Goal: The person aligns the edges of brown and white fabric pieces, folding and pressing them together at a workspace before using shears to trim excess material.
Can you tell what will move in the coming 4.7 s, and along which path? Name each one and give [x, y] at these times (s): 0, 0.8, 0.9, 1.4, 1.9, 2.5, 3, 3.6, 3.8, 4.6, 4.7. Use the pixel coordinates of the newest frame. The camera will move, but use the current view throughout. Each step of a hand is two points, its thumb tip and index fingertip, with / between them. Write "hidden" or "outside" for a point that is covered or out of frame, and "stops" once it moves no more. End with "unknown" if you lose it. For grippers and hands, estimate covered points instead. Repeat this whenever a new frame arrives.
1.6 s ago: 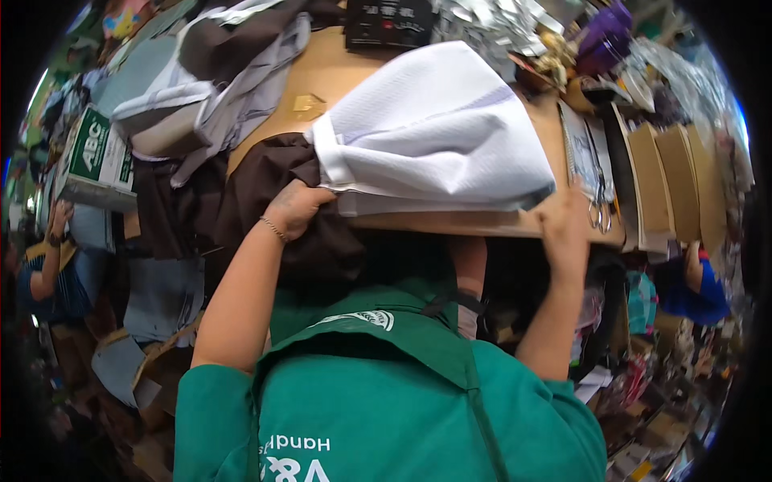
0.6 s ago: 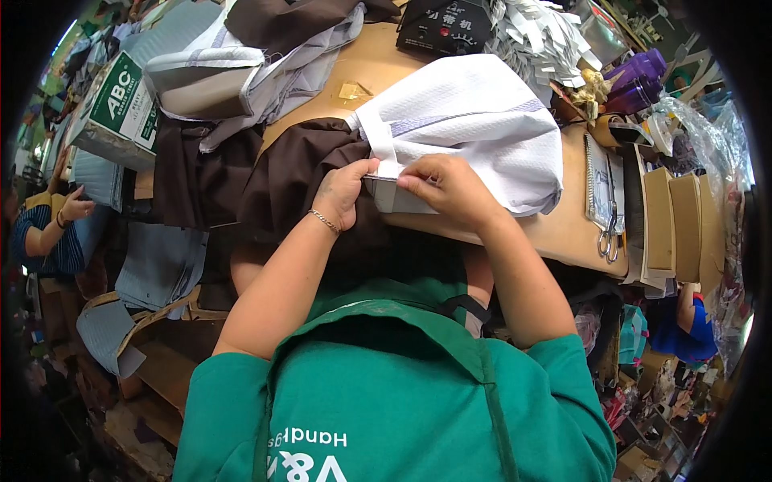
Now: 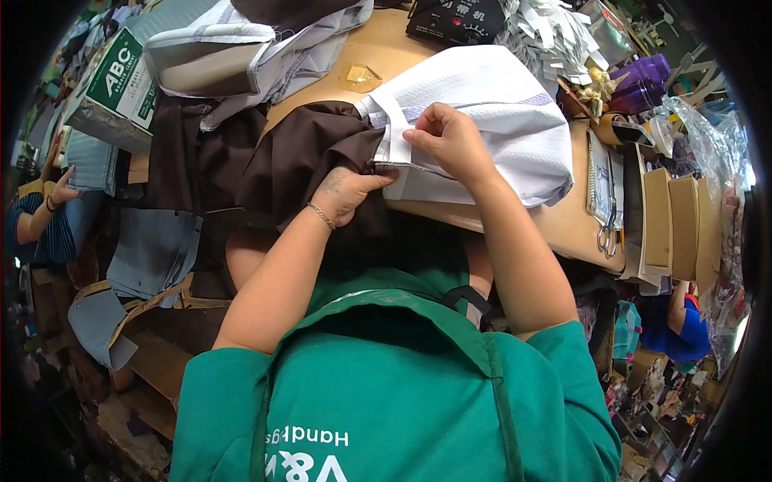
white fabric bag with brown lining: [408, 130] [407, 131] [408, 130] [410, 130] [411, 129] [405, 129] [405, 128] [411, 130] [413, 132] [422, 138] [419, 139]
left hand: [398, 176]/[389, 142] [377, 168]/[393, 151] [377, 169]/[390, 148] [374, 171]/[392, 164] [374, 172]/[392, 164] [375, 175]/[390, 152] [377, 177]/[390, 150] [379, 175]/[392, 152] [399, 176]/[396, 174] [392, 153]/[385, 175] [399, 166]/[394, 174]
right hand: [409, 133]/[421, 132] [413, 167]/[410, 157] [413, 168]/[410, 159] [417, 171]/[412, 161] [411, 170]/[408, 162] [390, 166]/[412, 167] [396, 167]/[413, 166] [405, 174]/[410, 169] [408, 179]/[410, 175] [405, 180]/[412, 176] [403, 184]/[412, 180]

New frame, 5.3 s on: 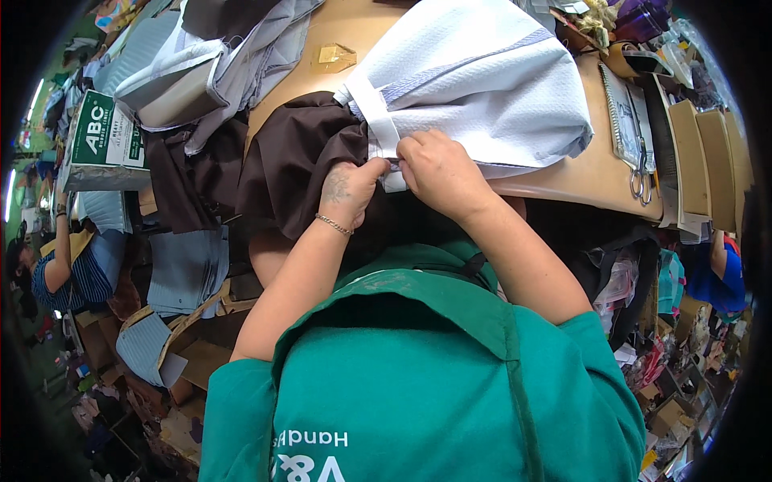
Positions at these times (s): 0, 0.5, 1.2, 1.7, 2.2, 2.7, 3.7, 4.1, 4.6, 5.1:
left hand: [386, 171]/[381, 160] [392, 188]/[379, 151] [382, 162]/[353, 126] [312, 152]/[321, 151] [391, 170]/[392, 127] stops
right hand: [401, 162]/[407, 158] [402, 169]/[407, 164] [404, 145]/[408, 143] [404, 156]/[401, 150] [410, 158]/[398, 149] [416, 162]/[404, 149] [411, 170]/[398, 147] [408, 170]/[401, 141] [409, 173]/[403, 142] [421, 175]/[408, 145]

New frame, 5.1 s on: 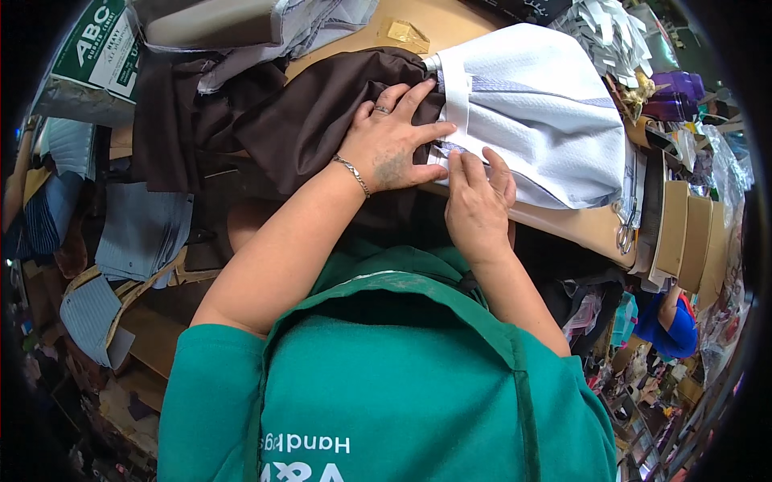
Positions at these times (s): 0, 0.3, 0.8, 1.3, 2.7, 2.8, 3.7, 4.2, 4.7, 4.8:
metal shears: [630, 217] [630, 217] [630, 217] [626, 209] [528, 201] [524, 201] [596, 205] [626, 198] [626, 214] [626, 214]
left hand: [437, 170]/[451, 129] [438, 172]/[450, 129] [434, 172]/[449, 130] [422, 172]/[435, 128] unknown
right hand: [459, 186]/[455, 153] [456, 176]/[446, 153] [448, 168]/[445, 153] [622, 226]/[625, 226] [551, 249]/[558, 237] [549, 247]/[554, 238] [602, 259]/[585, 242] [619, 223]/[626, 224] [454, 169]/[447, 152] [448, 163]/[443, 148]

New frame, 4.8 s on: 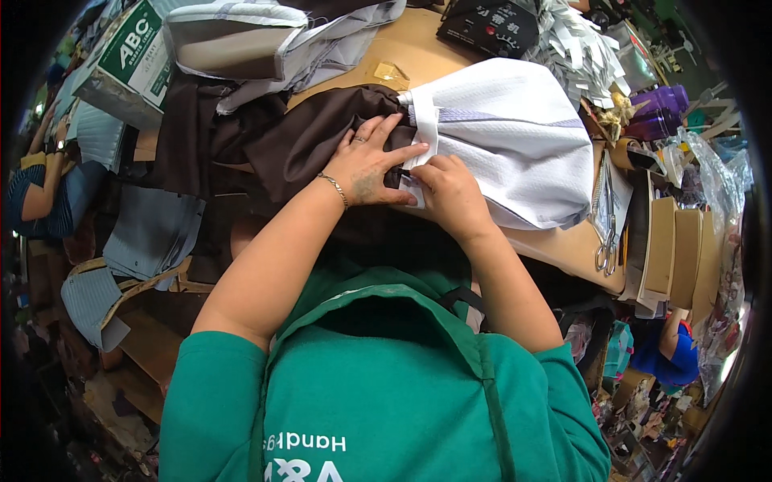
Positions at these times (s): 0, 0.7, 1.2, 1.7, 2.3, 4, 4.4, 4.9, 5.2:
left hand: [405, 201]/[423, 146] [405, 196]/[418, 156] [407, 191]/[419, 156] [405, 191]/[419, 157] [368, 163]/[365, 158] [374, 187]/[392, 178] [375, 186]/[394, 176] [377, 184]/[393, 175] [416, 181]/[432, 163]
right hand: [420, 187]/[415, 174] [418, 190]/[418, 175] [417, 196]/[415, 176] [418, 198]/[415, 174] [413, 197]/[410, 180] [411, 195]/[411, 171] [412, 194]/[414, 168] [417, 213]/[417, 185] [419, 212]/[420, 189]

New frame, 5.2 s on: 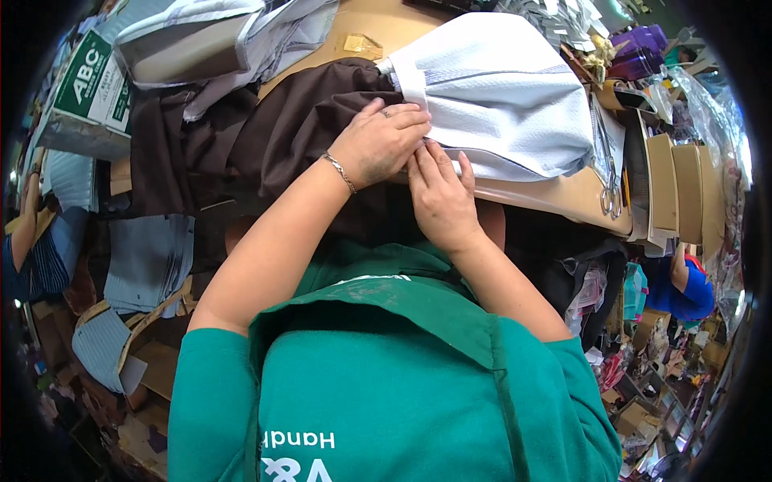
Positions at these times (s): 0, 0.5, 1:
white fabric bag with brown lining: [437, 106] [449, 119] [449, 123]
left hand: [412, 150]/[425, 128] [441, 186]/[443, 149] [433, 186]/[442, 144]
right hand: [420, 182]/[416, 157] [473, 188]/[465, 169] [457, 187]/[454, 169]

